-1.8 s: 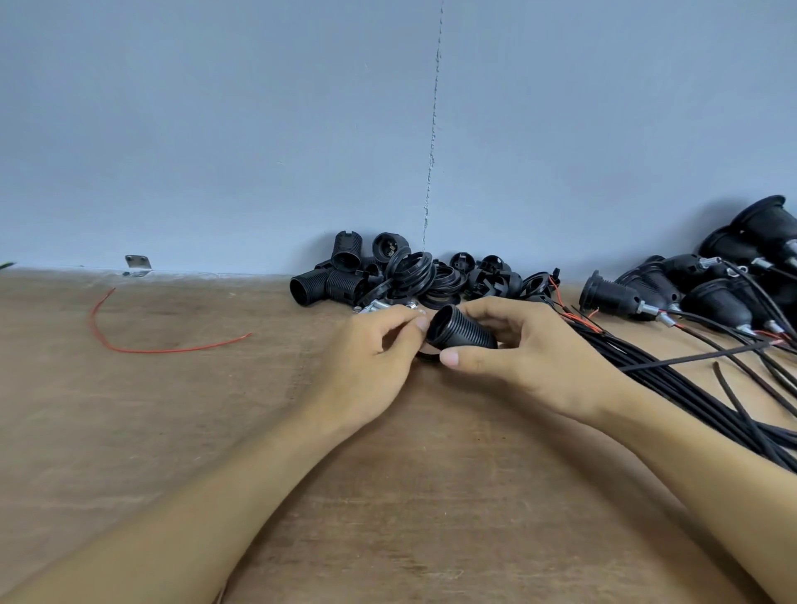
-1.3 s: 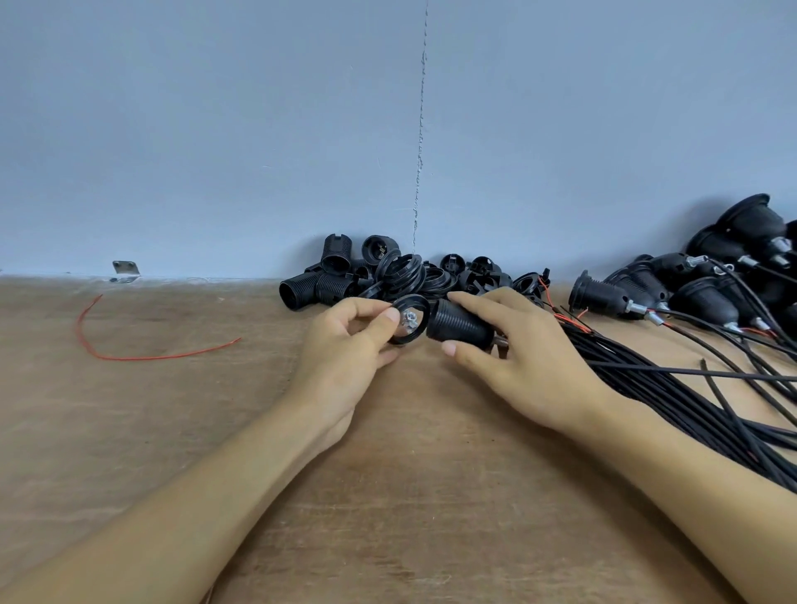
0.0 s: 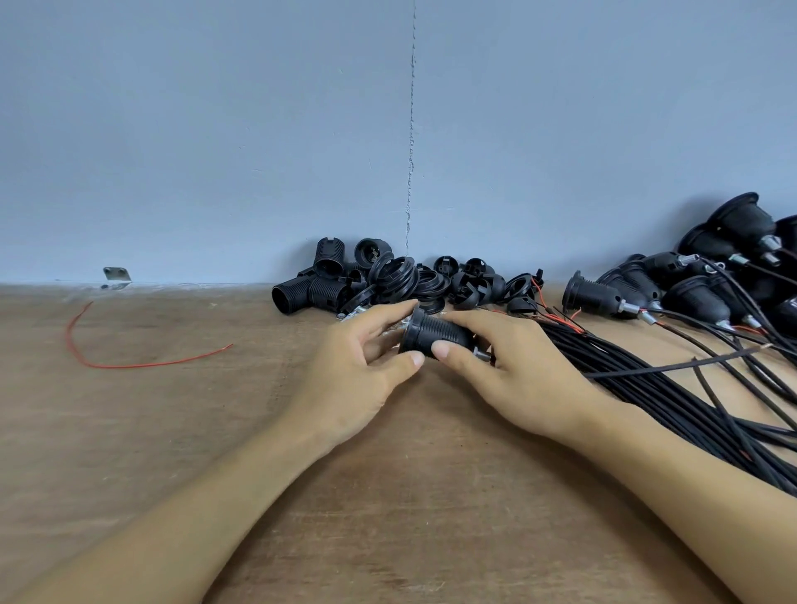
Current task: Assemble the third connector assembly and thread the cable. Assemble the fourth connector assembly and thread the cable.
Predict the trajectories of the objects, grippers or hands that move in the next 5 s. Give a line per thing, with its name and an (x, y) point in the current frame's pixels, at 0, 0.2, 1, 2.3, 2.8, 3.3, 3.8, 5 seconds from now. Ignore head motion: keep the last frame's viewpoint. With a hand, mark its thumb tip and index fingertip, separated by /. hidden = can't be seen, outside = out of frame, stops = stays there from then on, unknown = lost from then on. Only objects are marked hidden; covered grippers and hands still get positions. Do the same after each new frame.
black threaded lamp socket with cable: (438, 336) (449, 318) (457, 314) (441, 333) (462, 314) (451, 320) (476, 299) (547, 291)
black plastic shade ring: (411, 330) (426, 311) (435, 306) (415, 328) (438, 308) (425, 315) (452, 294) (533, 282)
left hand: (419, 360)/(426, 304) (423, 331)/(436, 309) (412, 353)/(426, 279) (388, 291)/(408, 285) (399, 297)/(428, 303) (396, 300)/(426, 293) (408, 304)/(433, 318) (440, 350)/(452, 366)
right hand: (436, 343)/(429, 320) (445, 324)/(440, 306) (458, 319)/(457, 302) (435, 345)/(437, 308) (458, 325)/(459, 296) (447, 333)/(447, 300) (472, 314)/(478, 274) (492, 331)/(478, 325)

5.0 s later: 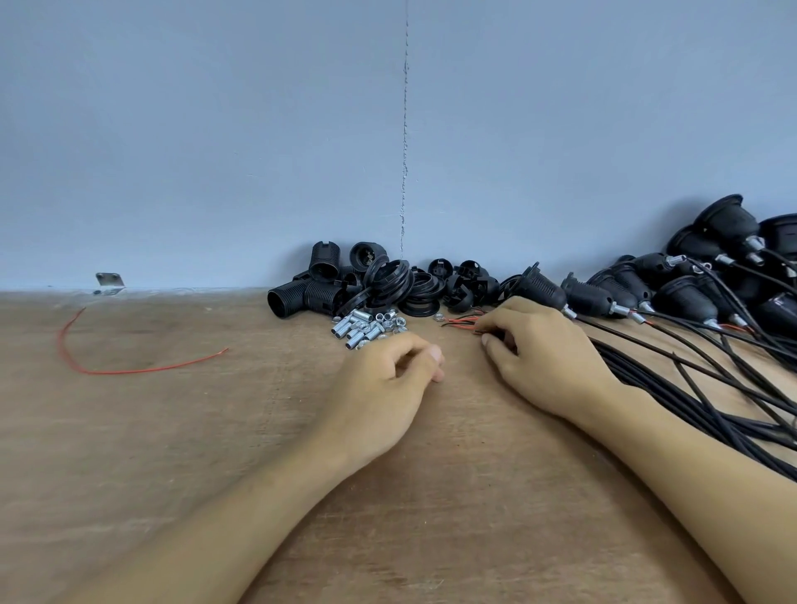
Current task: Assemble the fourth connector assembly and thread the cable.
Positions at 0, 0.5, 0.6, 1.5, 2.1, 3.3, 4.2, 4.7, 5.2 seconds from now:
silver threaded metal tube: hidden hidden hidden hidden (397, 370) (430, 341) (432, 331) stops
left hand: (435, 352)/(448, 367) (425, 380)/(443, 375) (399, 368)/(418, 354) (352, 337)/(353, 333) (363, 323)/(367, 324) (412, 345)/(410, 339) (412, 337)/(426, 325) (415, 337)/(419, 323) (417, 337)/(419, 322)
right hand: (487, 332)/(473, 326) (435, 353)/(424, 348) (424, 353)/(420, 348) (364, 337)/(357, 332) (401, 357)/(393, 343) (432, 344)/(424, 337) (431, 338)/(427, 325) stops

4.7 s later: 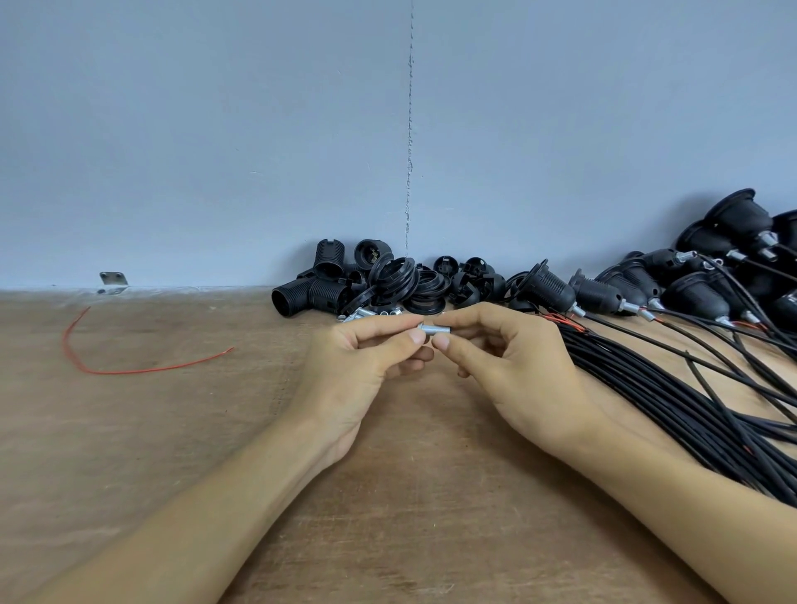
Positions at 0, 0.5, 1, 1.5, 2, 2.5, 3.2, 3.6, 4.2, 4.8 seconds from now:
right hand: (438, 339)/(431, 325) (439, 337)/(432, 323) (437, 335)/(429, 321) (440, 324)/(441, 345) (443, 306)/(445, 369) (434, 323)/(440, 358) (442, 316)/(440, 361) (438, 334)/(436, 326) (441, 328)/(437, 328) (443, 327)/(438, 328)

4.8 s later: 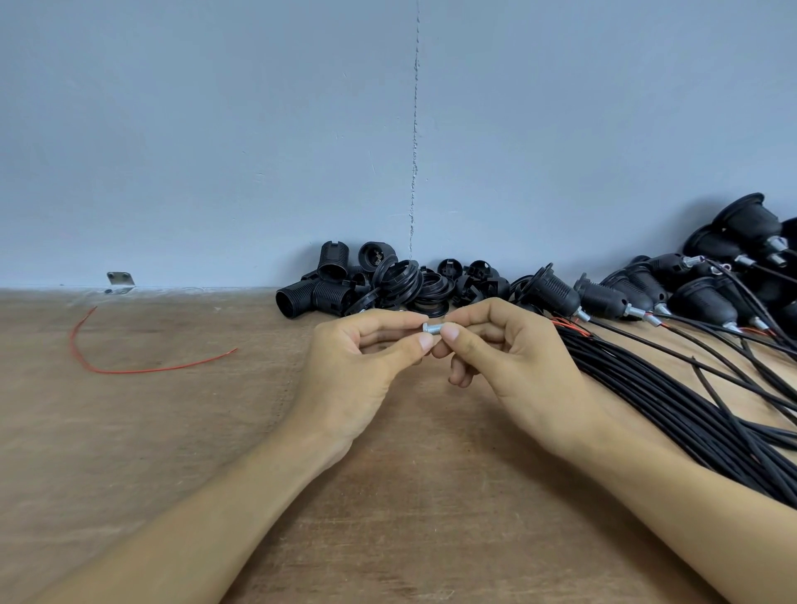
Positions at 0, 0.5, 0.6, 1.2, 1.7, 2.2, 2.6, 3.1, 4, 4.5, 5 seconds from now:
silver threaded metal tube: (435, 329) (442, 335) (447, 337) (435, 331) (451, 339) (449, 332) (455, 334) (456, 334) (452, 341) (455, 338) (443, 351)
silver hex nut: (426, 328) (432, 334) (436, 336) (427, 331) (439, 338) (442, 332) (446, 333) (452, 334) (450, 341) (455, 338) (443, 351)
left hand: (431, 340)/(431, 317) (436, 346)/(445, 317) (439, 348)/(447, 319) (436, 343)/(438, 320) (440, 349)/(449, 321) (415, 333)/(413, 306) (418, 312)/(444, 306) (397, 301)/(430, 300) (406, 315)/(438, 316) (401, 324)/(424, 322) (411, 354)/(422, 348)
right hand: (446, 330)/(442, 331) (452, 309)/(457, 364) (454, 304)/(461, 370) (443, 323)/(442, 342) (458, 302)/(448, 368) (452, 306)/(452, 357) (456, 307)/(459, 357) (459, 305)/(455, 353) (458, 310)/(455, 355) (461, 308)/(457, 351) (446, 345)/(447, 347)

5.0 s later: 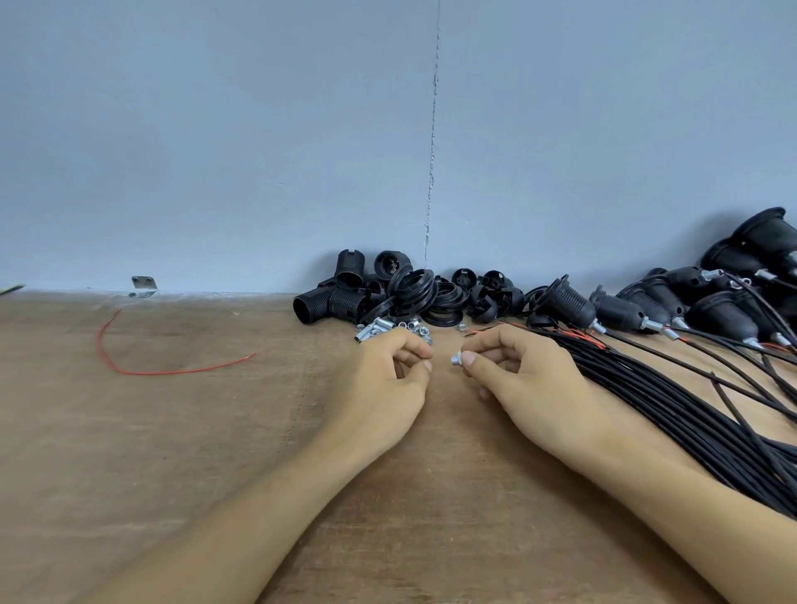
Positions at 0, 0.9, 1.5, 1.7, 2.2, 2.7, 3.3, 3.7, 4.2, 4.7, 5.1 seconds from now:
silver threaded metal tube: (458, 360) (461, 371) (469, 368) (474, 353) (467, 314) (471, 287) (445, 335) (455, 341) (449, 338) (459, 335) (460, 336)
silver hex nut: (458, 360) (457, 372) (464, 368) (470, 353) (465, 314) (470, 287) (444, 335) (455, 341) (448, 338) (453, 335) (455, 336)
small black socket end cap: hidden hidden hidden hidden hidden hidden (446, 359) (451, 375) (431, 340) stops
left hand: (426, 362)/(438, 357) (408, 362)/(416, 361) (402, 358)/(407, 351) (415, 365)/(421, 367) (422, 363)/(428, 371) (422, 364)/(429, 372) (452, 357)/(442, 339) (462, 391)/(448, 350) (425, 341)/(442, 335) (434, 335)/(442, 331) (436, 340)/(439, 328)
right hand: (461, 355)/(463, 356) (462, 375)/(461, 370) (471, 370)/(467, 367) (478, 354)/(474, 350) (472, 313)/(473, 314) (481, 288)/(481, 291) (450, 338)/(444, 342) (463, 344)/(454, 344) (460, 342)/(455, 336) stops

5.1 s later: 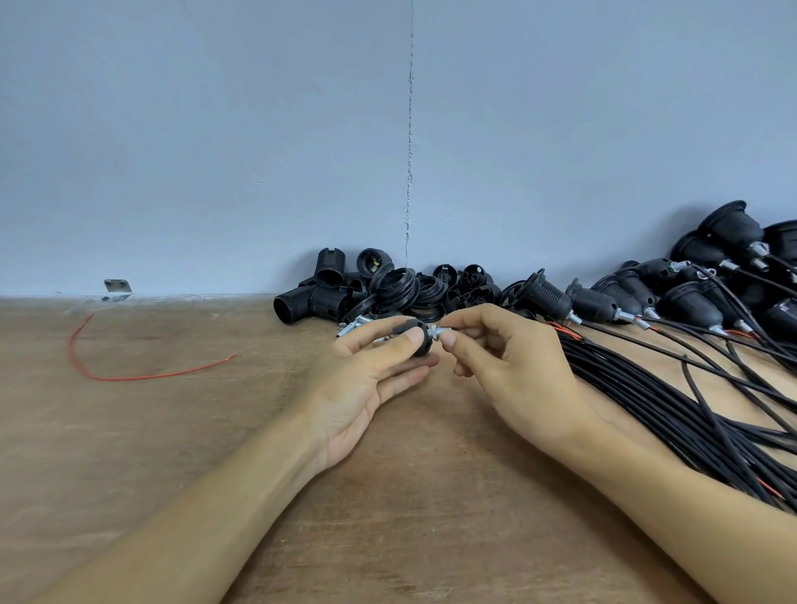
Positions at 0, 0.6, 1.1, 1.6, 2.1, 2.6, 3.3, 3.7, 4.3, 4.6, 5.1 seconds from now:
silver threaded metal tube: (440, 331) (440, 333) (448, 343) (441, 343) (447, 335) (447, 338) (456, 342) (457, 347) hidden hidden hidden
silver hex nut: (435, 331) (437, 333) (441, 343) (437, 343) hidden hidden (452, 342) hidden hidden hidden hidden
small black socket end cap: (415, 338) (417, 337) (421, 342) (419, 342) (422, 346) (430, 347) (436, 342) (438, 348) (412, 333) stops
left hand: (416, 336)/(420, 324) (420, 344)/(422, 322) (425, 350)/(425, 324) (425, 349)/(426, 326) (426, 339)/(434, 330) (430, 322)/(447, 346) (455, 363)/(439, 333) (445, 367)/(444, 332) (355, 299)/(350, 281) (355, 276)/(344, 265) (347, 259)/(352, 300)
right hand: (445, 334)/(438, 327) (447, 324)/(446, 344) (456, 311)/(457, 360) (444, 330)/(450, 359) (438, 336)/(452, 361) (448, 327)/(464, 361) (452, 322)/(472, 364) (448, 319)/(471, 365) (425, 327)/(430, 357) stops

